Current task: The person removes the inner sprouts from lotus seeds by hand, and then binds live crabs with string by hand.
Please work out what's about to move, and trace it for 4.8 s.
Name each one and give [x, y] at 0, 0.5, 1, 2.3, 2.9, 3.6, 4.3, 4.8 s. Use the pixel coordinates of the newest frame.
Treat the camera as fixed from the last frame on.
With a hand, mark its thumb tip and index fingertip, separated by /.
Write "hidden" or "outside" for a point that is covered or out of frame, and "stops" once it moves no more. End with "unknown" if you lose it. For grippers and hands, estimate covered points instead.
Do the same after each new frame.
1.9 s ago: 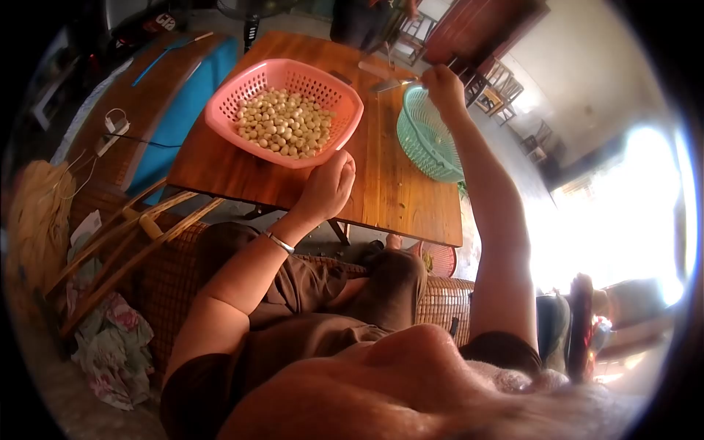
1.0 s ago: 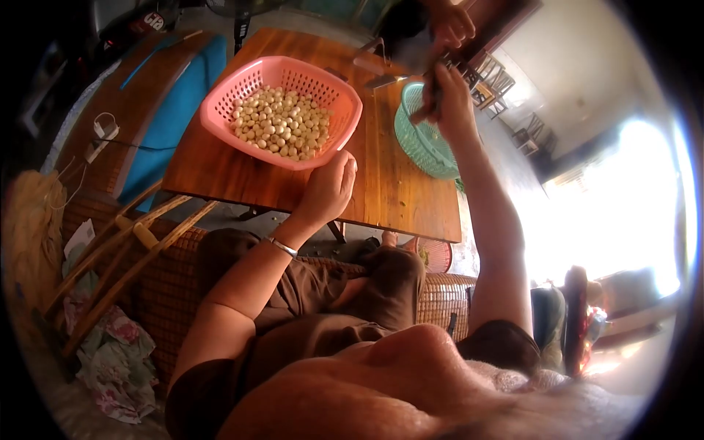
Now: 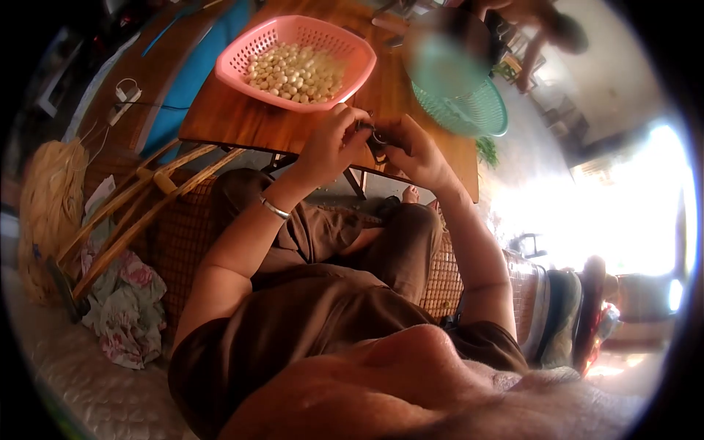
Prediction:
bunch of keys with wooden tag: [376, 143] [388, 144] [385, 149] [400, 147] stops
left hand: [367, 132]/[367, 121] [382, 111]/[381, 108] [386, 106]/[384, 107] [387, 102]/[389, 101] [386, 103]/[390, 101] [388, 104]/[389, 105] stops
right hand: [383, 149]/[380, 129] [413, 111]/[416, 111] [391, 104]/[386, 96] [412, 115]/[413, 108] [409, 118]/[410, 109] [408, 118]/[406, 109] stops

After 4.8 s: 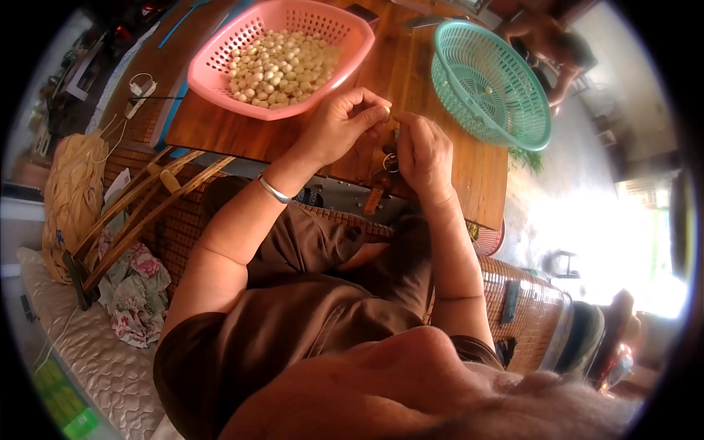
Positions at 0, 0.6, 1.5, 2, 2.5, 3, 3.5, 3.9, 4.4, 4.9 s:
bunch of keys with wooden tag: [388, 168] [388, 168] [397, 167] [400, 166] [404, 161] [404, 160] [402, 161] stops
pale lotus seed: hidden hidden hidden hidden hidden hidden hidden [381, 66] [405, 90] [401, 94]
left hand: [386, 109]/[389, 109] [389, 115]/[391, 109] [386, 110]/[388, 103] [378, 101]/[386, 101] [392, 108]/[401, 110] [462, 51]/[467, 43] [325, 64]/[327, 55] [373, 70]/[382, 58] [398, 89]/[407, 83] [394, 91]/[403, 90]
right hand: [404, 130]/[400, 114] [402, 124]/[399, 114] [409, 120]/[404, 114] [417, 120]/[413, 120] [421, 113]/[418, 112] [421, 114]/[420, 115] [421, 114]/[420, 112] [417, 115]/[419, 112] [423, 114]/[424, 109] [421, 113]/[419, 105]

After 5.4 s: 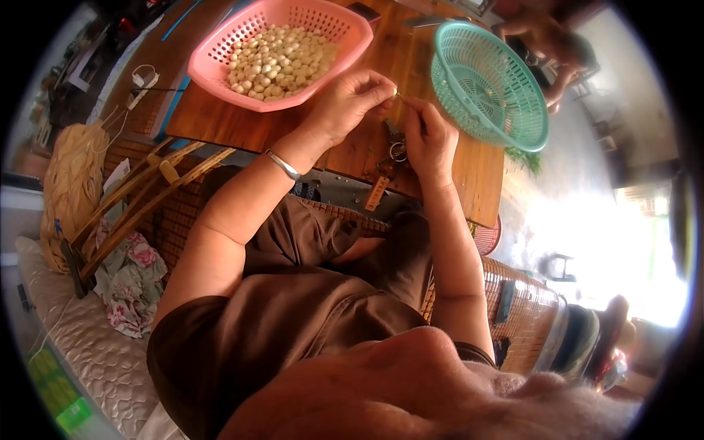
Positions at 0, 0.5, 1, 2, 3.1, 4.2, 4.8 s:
left hand: [389, 88]/[395, 89] [391, 91]/[394, 94] [395, 94]/[395, 96] [395, 98]/[392, 98] [385, 85]/[391, 90] [401, 101]/[396, 99] [399, 94]/[409, 93]

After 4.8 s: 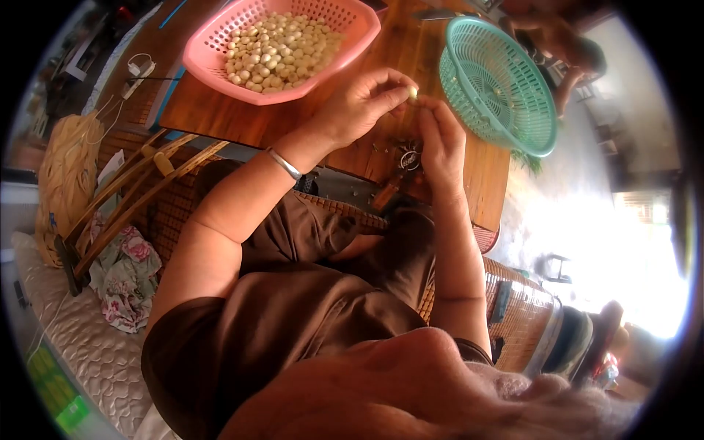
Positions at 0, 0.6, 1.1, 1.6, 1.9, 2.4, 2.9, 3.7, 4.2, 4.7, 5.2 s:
left hand: [408, 92]/[418, 91] [404, 89]/[410, 93] [404, 88]/[410, 92] [398, 79]/[410, 87] [402, 83]/[409, 91] [410, 91]/[412, 93] [411, 92]/[414, 94] [412, 96]/[416, 97] [414, 104]/[412, 101] [412, 93]/[415, 87] [411, 93]/[413, 85]

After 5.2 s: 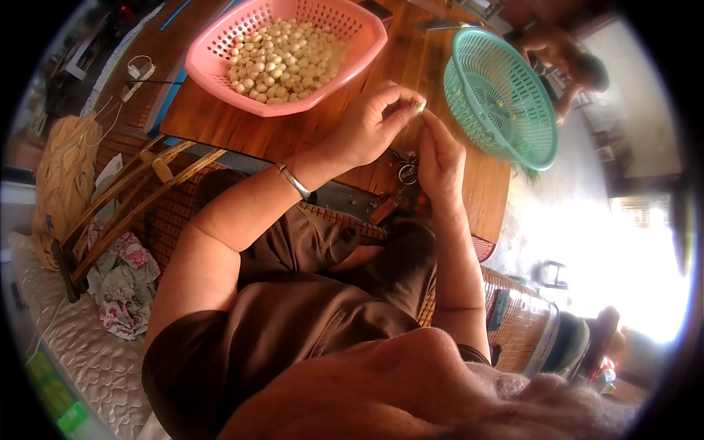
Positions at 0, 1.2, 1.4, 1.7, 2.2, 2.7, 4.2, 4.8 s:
right hand: [426, 128]/[421, 111] [432, 122]/[429, 109] [431, 125]/[430, 113] [429, 125]/[426, 116] [433, 123]/[433, 117] [432, 124]/[433, 118] [430, 125]/[431, 118] [431, 124]/[427, 112]

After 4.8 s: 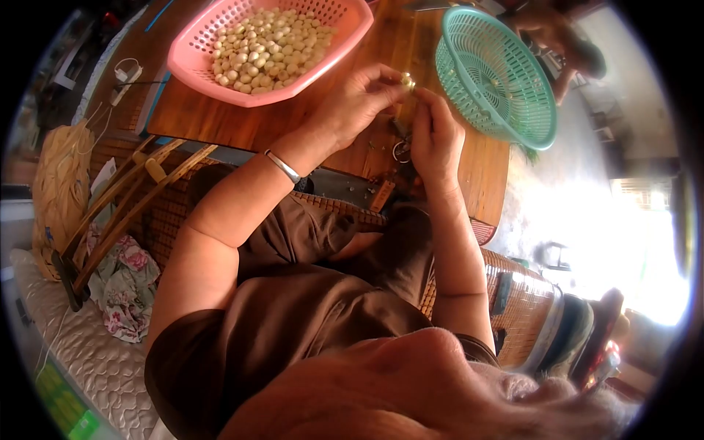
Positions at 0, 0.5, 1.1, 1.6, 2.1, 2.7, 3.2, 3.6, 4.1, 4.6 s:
bunch of keys with wooden tag: [399, 159] [401, 159] [402, 156] [403, 155] [406, 156] [409, 156] [412, 154] [417, 144] [401, 127] [368, 110]
green plastic basket: [495, 78] [495, 78] [495, 78] [495, 78] [495, 78] [495, 78] [495, 78] [495, 78] [501, 91] [521, 134]
pale lotus seed: [407, 80] [411, 86] [401, 78] [408, 87] [404, 85] [473, 59] [492, 58] hidden hidden hidden
left hand: [404, 87]/[407, 81] [409, 95]/[414, 90] [404, 87]/[402, 79] [402, 94]/[404, 83] [398, 91]/[401, 79] [472, 60]/[462, 60] [493, 54]/[476, 59] [423, 161]/[404, 144] [410, 129]/[399, 104] [372, 92]/[376, 89]
right hand: [423, 104]/[418, 92] [423, 103]/[419, 92] [425, 106]/[423, 94] [424, 105]/[422, 95] [426, 104]/[426, 99] [429, 100]/[428, 99] [442, 100]/[437, 95] [454, 97]/[444, 90] [449, 100]/[436, 91] [429, 102]/[416, 94]

